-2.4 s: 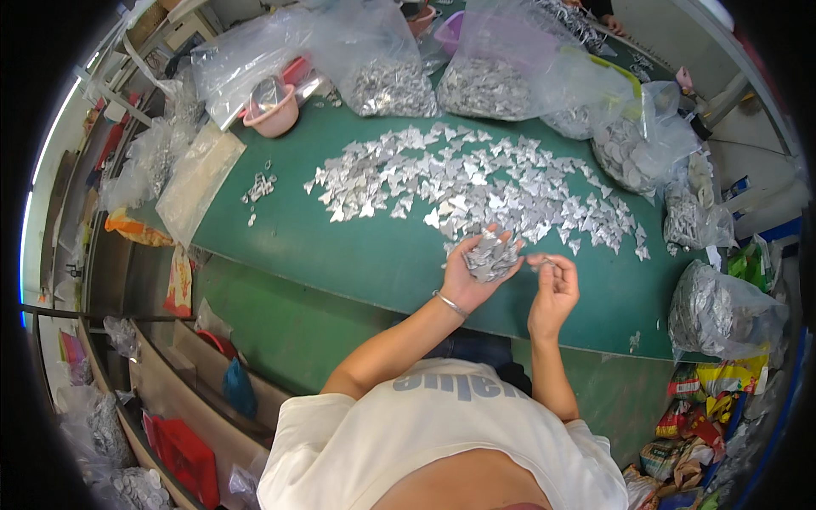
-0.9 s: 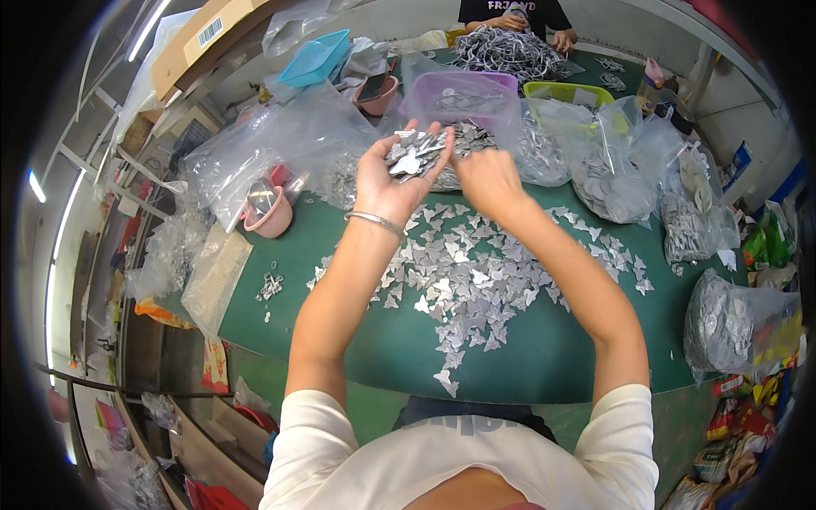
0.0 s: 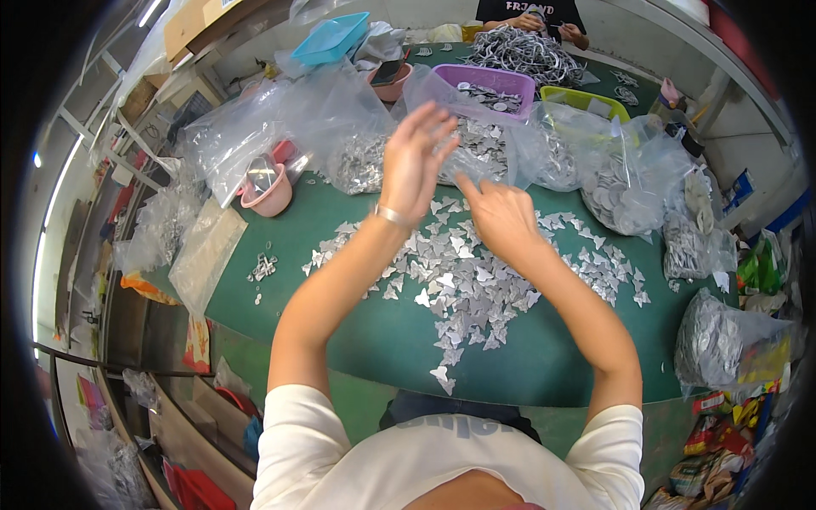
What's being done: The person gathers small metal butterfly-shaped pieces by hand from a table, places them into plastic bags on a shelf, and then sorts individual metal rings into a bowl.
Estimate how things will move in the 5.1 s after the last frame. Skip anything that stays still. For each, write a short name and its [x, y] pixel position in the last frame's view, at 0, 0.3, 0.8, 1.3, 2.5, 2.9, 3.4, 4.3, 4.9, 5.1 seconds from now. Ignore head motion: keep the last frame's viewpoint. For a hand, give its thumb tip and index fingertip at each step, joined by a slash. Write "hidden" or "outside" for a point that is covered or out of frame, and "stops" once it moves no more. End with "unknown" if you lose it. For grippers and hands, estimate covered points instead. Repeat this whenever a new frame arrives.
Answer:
clear plastic bag of butterfly pieces: [478, 147] [459, 168] stops
left hand: [437, 132]/[431, 105] [417, 282]/[442, 282] [289, 399]/[287, 381] unknown
right hand: [484, 207]/[465, 176] [438, 309]/[412, 284] [376, 374]/[363, 377] [366, 405]/[359, 405] [404, 415]/[391, 419] [413, 401]/[398, 400] [467, 276]/[463, 249] [525, 314]/[525, 291] [526, 350]/[528, 319] [515, 363]/[523, 328]

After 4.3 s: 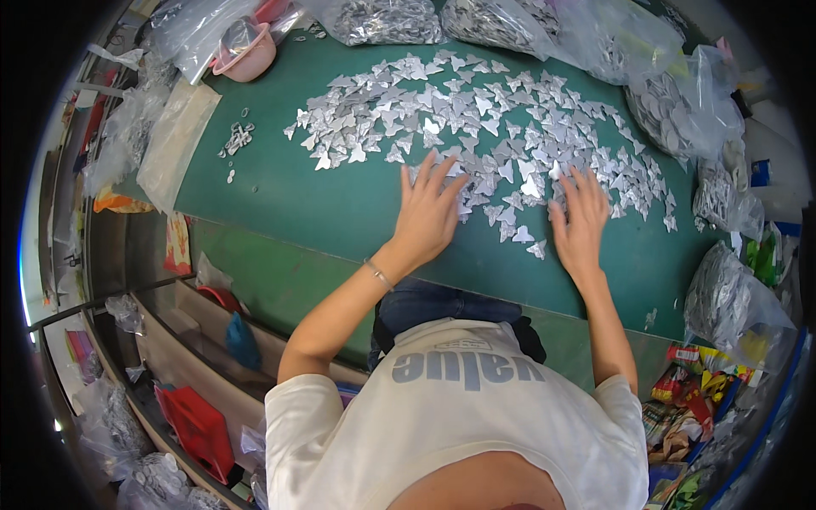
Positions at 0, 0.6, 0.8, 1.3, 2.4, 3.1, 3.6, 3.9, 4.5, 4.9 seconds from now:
handful of metal butterfly pieces: hidden [547, 233] [543, 234] [537, 260] [479, 311] [470, 312] [475, 233] outside hidden hidden
left hand: [458, 202]/[467, 172] [490, 286]/[506, 265] [496, 327]/[505, 330] [503, 268]/[533, 292] [488, 287]/[502, 292] [477, 292]/[496, 301] [475, 202]/[509, 208] outside [466, 181]/[476, 161] [461, 257]/[473, 226]
right hand: [557, 204]/[562, 178] [553, 247]/[561, 212] [537, 259]/[552, 220] [524, 286]/[535, 257] [489, 298]/[497, 264] [532, 293]/[534, 278] [533, 275]/[539, 258] [526, 277]/[527, 269] [520, 264]/[531, 239] [475, 270]/[485, 223]

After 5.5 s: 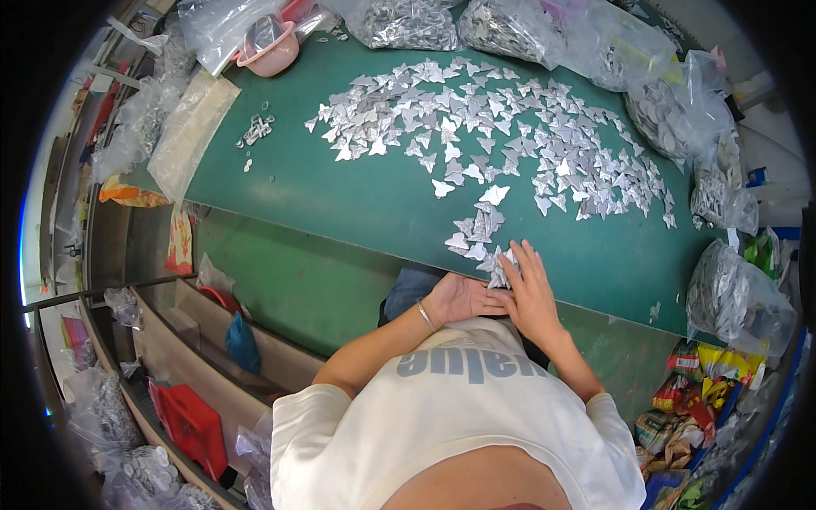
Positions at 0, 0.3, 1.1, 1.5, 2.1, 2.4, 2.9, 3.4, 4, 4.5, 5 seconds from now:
handful of metal butterfly pieces: [485, 249] [472, 293] [461, 295] [464, 298] [459, 310] [447, 310] [555, 76] hidden hidden hidden hidden
left hand: [478, 260]/[508, 276] [472, 268]/[492, 273] [457, 260]/[483, 268] [461, 264]/[488, 275] [470, 286]/[484, 293] [451, 283]/[461, 284] [526, 46]/[544, 34] outside [555, 157]/[562, 132] [483, 210]/[498, 185] [487, 275]/[500, 272]
right hand: [499, 292]/[502, 258] [483, 326]/[477, 299] [470, 309]/[460, 285] [476, 299]/[470, 271] [495, 300]/[489, 290] [535, 270]/[528, 262] [529, 265]/[531, 255] [528, 261]/[534, 251] [575, 167]/[596, 156] [491, 236]/[506, 194] [518, 246]/[523, 212]

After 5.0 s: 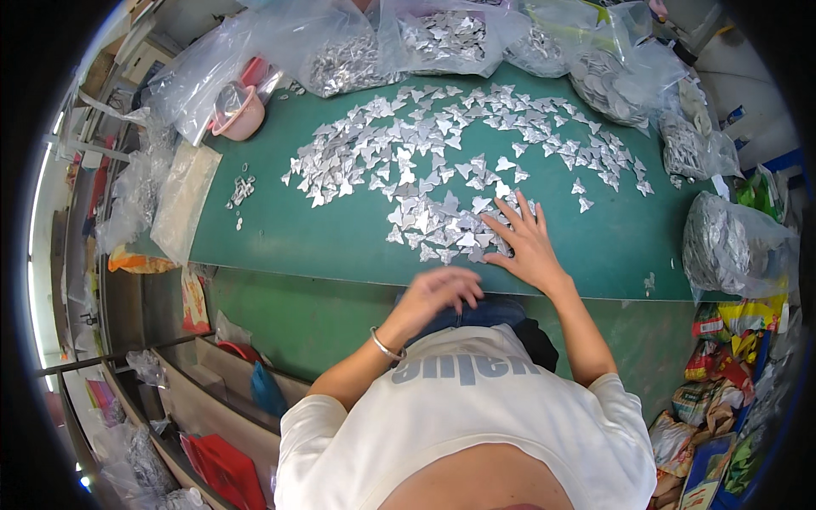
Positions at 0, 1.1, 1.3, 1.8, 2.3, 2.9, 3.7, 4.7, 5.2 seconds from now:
handful of metal butterfly pieces: [495, 229] [472, 308] [462, 312] [468, 308] [474, 309] [470, 309] [467, 318] hidden hidden
left hand: [462, 286]/[476, 280] [470, 289]/[486, 284] [461, 287]/[482, 284] [467, 281]/[485, 280] [472, 288]/[495, 292] [464, 280]/[483, 282] [469, 296]/[486, 301] outside [441, 249]/[443, 213]
right hand: [492, 252]/[489, 219] [476, 331]/[467, 306] [458, 297]/[450, 263] [469, 295]/[467, 260] [454, 248]/[453, 209] [470, 334]/[465, 307] [485, 304]/[480, 296] [511, 266]/[508, 256] [564, 204]/[567, 185]

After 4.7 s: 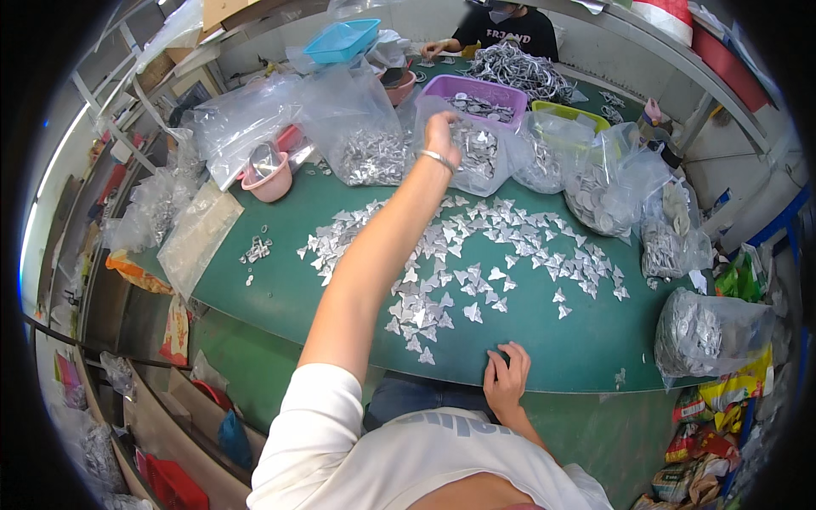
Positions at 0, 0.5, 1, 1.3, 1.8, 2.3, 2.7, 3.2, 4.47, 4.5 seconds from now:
clear plastic bag of butterfly pieces: [469, 150] [469, 150] [454, 148] [465, 155] [475, 154] [464, 160] stops
small silver metal piece: hidden hidden hidden hidden hidden hidden [398, 299] [290, 412] hidden hidden
left hand: [456, 112]/[459, 106] [434, 341]/[440, 311] [442, 338]/[444, 311] [443, 340]/[442, 313] [448, 336]/[446, 306] [452, 317]/[438, 287] [391, 302]/[406, 313] [282, 415]/[295, 413] [248, 399]/[229, 388] [279, 365]/[259, 349]
right hand: [494, 362]/[492, 353] [547, 311]/[551, 294] [485, 161]/[479, 153] [450, 153]/[445, 146] [485, 136]/[487, 127] [468, 154]/[473, 152] [401, 301]/[412, 302] [354, 381]/[351, 374] [461, 305]/[459, 280] [468, 293]/[469, 265]

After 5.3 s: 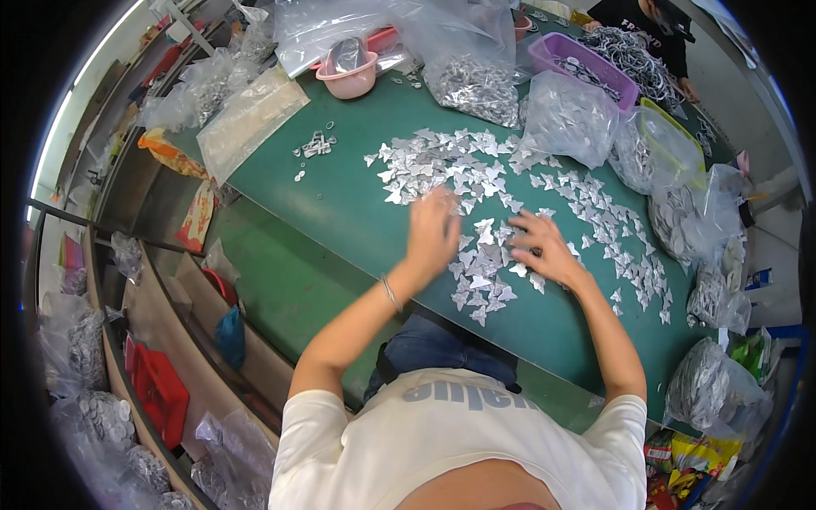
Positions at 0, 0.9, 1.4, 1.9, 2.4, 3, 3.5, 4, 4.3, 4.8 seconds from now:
handful of metal butterfly pieces: hidden [547, 272] [547, 290] [538, 308] [523, 327] [481, 364] [462, 349] [495, 288] [572, 134] hidden
left hand: [456, 220]/[456, 199] [493, 311]/[504, 281] [501, 373]/[511, 375] [501, 337]/[518, 354] [504, 331]/[527, 354] [502, 355]/[514, 367] [473, 327]/[483, 332] [503, 265]/[518, 266] [568, 116]/[581, 112] [594, 76]/[599, 84]
right hand: [516, 257]/[507, 232] [541, 297]/[542, 270] [533, 311]/[539, 287] [525, 332]/[528, 312] [510, 350]/[512, 328] [482, 390]/[481, 380] [559, 290]/[563, 274] [554, 78]/[537, 91] [577, 67]/[569, 79] [599, 56]/[596, 60]

